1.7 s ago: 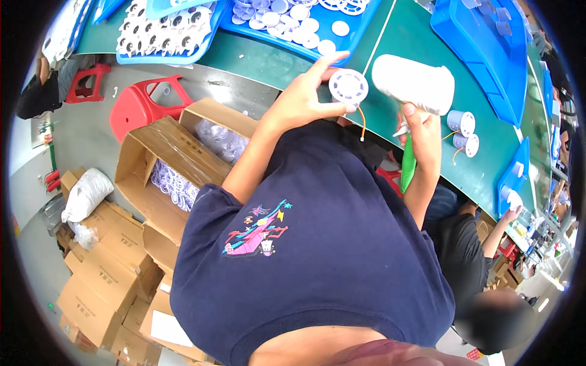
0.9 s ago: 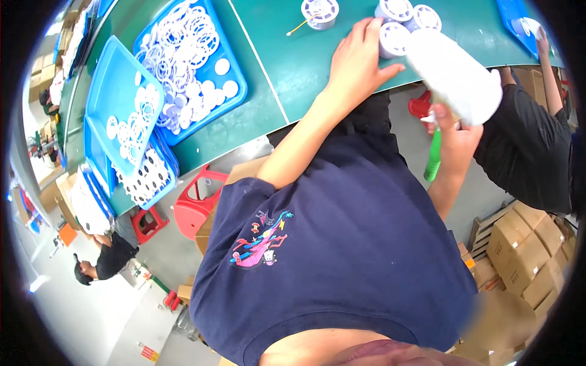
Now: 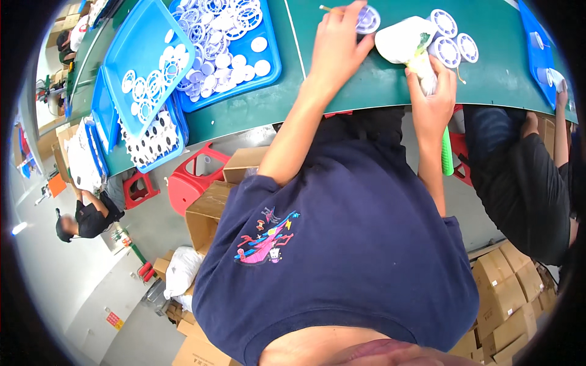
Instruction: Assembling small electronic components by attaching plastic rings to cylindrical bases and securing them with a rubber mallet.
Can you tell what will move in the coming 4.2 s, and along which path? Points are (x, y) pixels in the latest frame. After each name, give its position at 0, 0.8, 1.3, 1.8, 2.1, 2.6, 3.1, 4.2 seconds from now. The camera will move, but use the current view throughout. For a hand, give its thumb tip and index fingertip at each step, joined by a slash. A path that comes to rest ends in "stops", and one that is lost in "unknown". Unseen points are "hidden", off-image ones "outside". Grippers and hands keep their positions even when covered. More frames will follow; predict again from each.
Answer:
green-handled mallet with white wrapped head: (421, 66) (393, 50) (384, 55) stops
lavender wired cylinder base: (365, 20) (340, 62) (341, 52) (339, 60) (334, 65) (336, 71) stops
small white plastic cap: hidden hidden hidden (287, 20) (335, 68) (339, 68) (338, 76) (333, 69)
left hand: (371, 39)/(360, 6) (351, 82)/(323, 45) (344, 83)/(329, 57) (347, 79)/(318, 47) (346, 82)/(318, 47) (351, 84)/(317, 46) (347, 85)/(328, 53) (354, 82)/(327, 54)
right hand: (412, 70)/(427, 59) (396, 51)/(401, 47) (262, 51)/(256, 45) (286, 19)/(282, 15) (334, 65)/(333, 58) (338, 68)/(335, 57) (342, 85)/(338, 67) (323, 53)/(322, 43)

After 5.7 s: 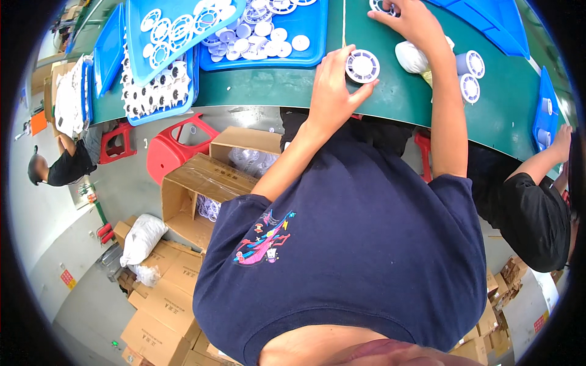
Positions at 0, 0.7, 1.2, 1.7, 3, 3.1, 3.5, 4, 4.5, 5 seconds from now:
green-handled mallet with white wrapped head: (423, 73) (423, 73) (423, 73) (423, 73) (439, 85) (439, 82) (427, 69) (434, 101) (411, 107) (415, 104)
white slotted plastic ring: (385, 6) (384, 37) (366, 66) (365, 68) stops
right hand: (382, 18)/(391, 9) (379, 47)/(381, 23) (348, 77)/(374, 56) (346, 78)/(375, 58) (435, 102)/(452, 95) (430, 100)/(451, 92) (421, 74)/(443, 60) (405, 103)/(421, 79) (394, 103)/(399, 95) (393, 98)/(398, 91)

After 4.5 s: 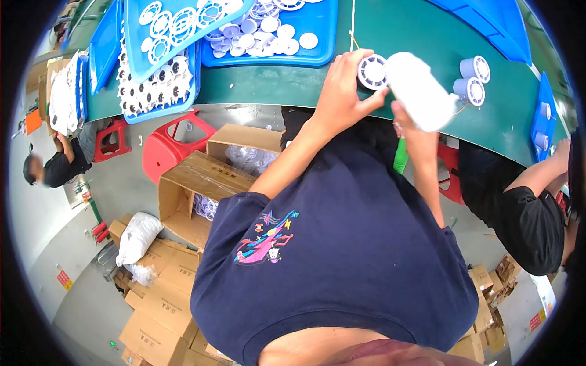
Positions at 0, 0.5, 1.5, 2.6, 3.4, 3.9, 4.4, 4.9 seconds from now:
green-handled mallet with white wrapped head: (415, 108) (418, 106) (436, 112) (420, 103) (441, 110) (408, 97) (426, 86) (426, 79)
left hand: (381, 90)/(368, 52) (381, 90)/(362, 46) (380, 95)/(369, 51) (384, 104)/(375, 70) (380, 94)/(362, 40) (379, 91)/(359, 40) (375, 90)/(361, 41) (369, 91)/(357, 37)
right hand: (399, 104)/(403, 96) (398, 99)/(402, 92) (409, 97)/(406, 98) (402, 100)/(403, 96) (412, 96)/(408, 95) (381, 86)/(388, 78) (402, 78)/(401, 82) (397, 74)/(394, 73)

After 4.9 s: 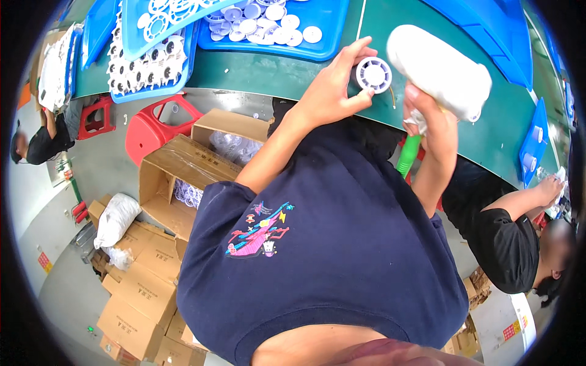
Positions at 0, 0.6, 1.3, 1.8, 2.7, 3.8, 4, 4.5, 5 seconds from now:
green-handled mallet with white wrapped head: (430, 93) (419, 49) (425, 71) stops
lavender wired cylinder with ring top: (478, 89) (478, 89) (485, 91) (486, 86) (486, 94) (532, 143) (528, 139) hidden hidden
lavender wired cylinder base: (372, 76) (373, 81) (460, 89) (456, 78) (455, 77) (523, 134) (521, 133) hidden hidden
small white plastic cap: (374, 75) (374, 79) (462, 88) (457, 76) (456, 76) hidden hidden hidden hidden
white slotted plastic ring: (374, 75) (374, 79) (462, 88) (457, 76) (456, 76) hidden hidden hidden hidden
large blue plastic bin: (488, 32) (488, 32) (488, 32) (488, 32) (488, 32) (488, 32) (488, 32) (488, 32) outside
left hand: (369, 95)/(366, 40) (373, 98)/(372, 63) (368, 96)/(368, 65) (365, 87)/(367, 67) (360, 82)/(364, 68) (369, 49)/(366, 46) (373, 52)/(369, 50) (381, 54)/(378, 53) (392, 59)/(388, 57)
right hand: (402, 84)/(398, 81) (402, 68)/(427, 52) (448, 88)/(473, 80) (443, 78)/(466, 73) (443, 74)/(466, 76) (531, 133)/(535, 146) (525, 131)/(531, 143) (529, 124)/(538, 140) (512, 49)/(515, 59)

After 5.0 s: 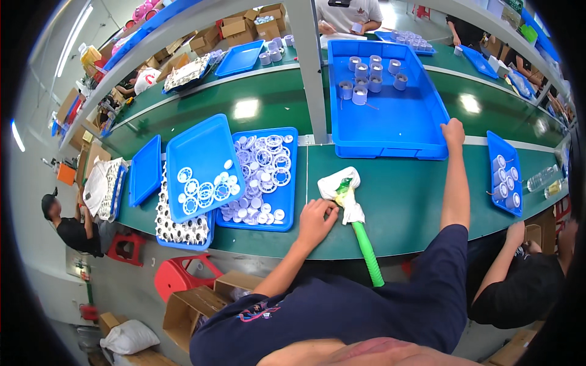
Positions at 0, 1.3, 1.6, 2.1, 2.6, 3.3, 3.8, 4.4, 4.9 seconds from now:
green-handled mallet with white wrapped head: (352, 211) (372, 228) (382, 234) stops
large blue plastic bin: (385, 99) (386, 94) (385, 96) (391, 106) (406, 124) (385, 112) stops
bunch of lavender wired cylinder bases: hidden hidden hidden hidden hidden (389, 127) (388, 122) (390, 121) (360, 138)
left hand: (337, 210)/(334, 209) (359, 226)/(345, 201) (364, 235)/(350, 212) (369, 278)/(393, 261) (229, 306)/(260, 295) (322, 238)/(322, 235) (323, 238)/(323, 235) (323, 237)/(323, 234) (310, 209)/(315, 185)
right hand: (440, 122)/(449, 126) (444, 116)/(452, 125) (445, 120)/(452, 128) (446, 117)/(454, 126) (451, 117)/(462, 119) (389, 133)/(386, 117) (389, 128)/(388, 121) (395, 123)/(394, 120) (373, 135)/(370, 125)

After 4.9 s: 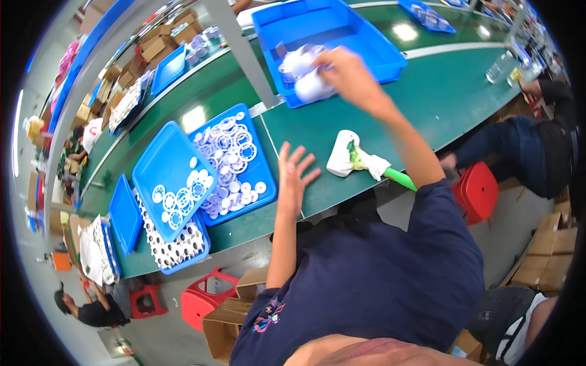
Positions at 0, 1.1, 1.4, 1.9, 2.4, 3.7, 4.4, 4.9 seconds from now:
bunch of lavender wired cylinder bases: (311, 81) (286, 153) (291, 149) (305, 156) (306, 149) (300, 149) stops
lavender wired cylinder base: hidden hidden hidden hidden hidden (303, 176) (323, 186) (312, 181)
small white plastic cap: hidden hidden hidden hidden hidden hidden (272, 189) (304, 167)
left hand: (291, 164)/(287, 144) (280, 143)/(277, 136) (302, 149)/(286, 137) (323, 163)/(308, 158) (321, 155)/(315, 157) (318, 185)/(292, 167) (332, 187)/(313, 172) (326, 187)/(307, 172)
right hand: (323, 72)/(317, 64) (300, 167)/(295, 153) (302, 173)/(297, 155) (323, 191)/(320, 177) (327, 171)/(326, 177) (327, 191)/(322, 185) (272, 191)/(273, 186) (310, 166)/(300, 162)

